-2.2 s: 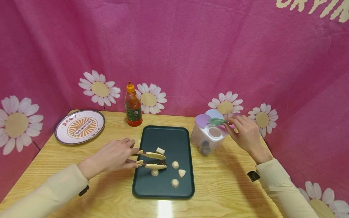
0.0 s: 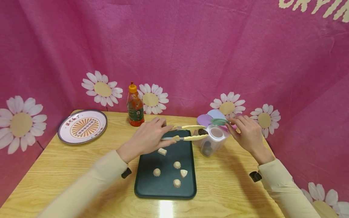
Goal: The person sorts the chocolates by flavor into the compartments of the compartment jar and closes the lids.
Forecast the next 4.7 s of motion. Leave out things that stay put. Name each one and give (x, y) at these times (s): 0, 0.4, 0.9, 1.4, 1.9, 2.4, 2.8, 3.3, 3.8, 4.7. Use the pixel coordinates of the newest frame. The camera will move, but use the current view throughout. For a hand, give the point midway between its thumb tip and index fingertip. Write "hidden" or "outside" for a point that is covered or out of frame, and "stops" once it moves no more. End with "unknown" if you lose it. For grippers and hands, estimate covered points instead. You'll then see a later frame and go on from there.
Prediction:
metal tongs with yellow tips: (176, 133) (186, 131) (192, 130) (189, 130) (172, 129) (147, 134) (128, 141) (112, 148) (109, 150) (107, 155)
dark chocolate piece: (202, 131) (211, 130) (216, 129) hidden hidden hidden hidden hidden hidden hidden
left hand: (176, 135) (185, 133) (190, 131) (189, 131) (173, 131) (149, 134) (131, 141) (113, 150) (110, 154) (108, 160)

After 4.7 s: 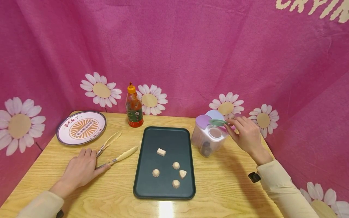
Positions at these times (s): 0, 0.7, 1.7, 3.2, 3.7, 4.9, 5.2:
left hand: (107, 161) (128, 139) (190, 127) (215, 126) (214, 132) (213, 136) (213, 137)
right hand: (226, 123) (225, 123) (226, 124) (225, 127) (221, 134) (218, 137) (217, 137)

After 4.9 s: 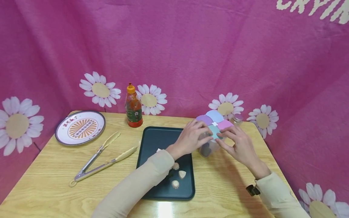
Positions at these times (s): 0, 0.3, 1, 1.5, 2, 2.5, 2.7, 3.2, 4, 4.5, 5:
left hand: (213, 136) (213, 137) (214, 138) (216, 138) (212, 135) (210, 133) (209, 131) (206, 126) (212, 136) (213, 136) (214, 134)
right hand: (218, 137) (216, 137) (221, 129) (221, 124) (225, 127) (228, 133) (227, 136) (221, 140) (220, 138) (221, 138) (222, 135)

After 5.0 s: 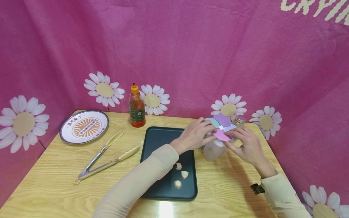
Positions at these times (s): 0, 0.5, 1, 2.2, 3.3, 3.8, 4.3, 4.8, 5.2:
left hand: (217, 134) (216, 129) (217, 125) (207, 123) (132, 143) (117, 151) (110, 156) (110, 161) (111, 155)
right hand: (225, 136) (230, 133) (232, 129) (233, 127) stops

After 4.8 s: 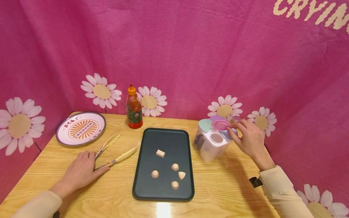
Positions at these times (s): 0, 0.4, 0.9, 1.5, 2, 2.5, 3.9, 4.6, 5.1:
metal tongs with yellow tips: (105, 158) (107, 153) (116, 149) (130, 154) (134, 154) (137, 154) (189, 133) (188, 135) (164, 141)
rectangular white chocolate: (160, 154) (160, 154) (160, 154) (160, 154) (160, 154) (162, 152) (217, 133) (206, 155) (206, 155)
left hand: (107, 162) (108, 156) (115, 151) (130, 155) (136, 155) (138, 155) (186, 135) (185, 137) (164, 143)

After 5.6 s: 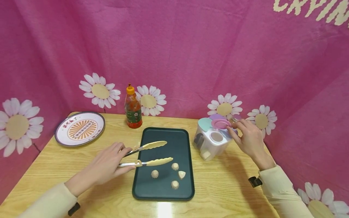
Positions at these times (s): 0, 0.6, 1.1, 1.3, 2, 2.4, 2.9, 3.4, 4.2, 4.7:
metal tongs with yellow tips: (137, 156) (127, 176) (127, 176) (128, 176) (140, 154) (160, 143) (183, 134) (192, 135) (169, 141) (150, 156)
round white chocolate: (155, 174) (155, 174) (155, 174) (155, 174) (170, 151) (188, 141) (211, 131) (219, 135) hidden hidden
left hand: (138, 156) (129, 174) (127, 175) (127, 174) (142, 155) (159, 145) (179, 135) (188, 137) (168, 143) (151, 156)

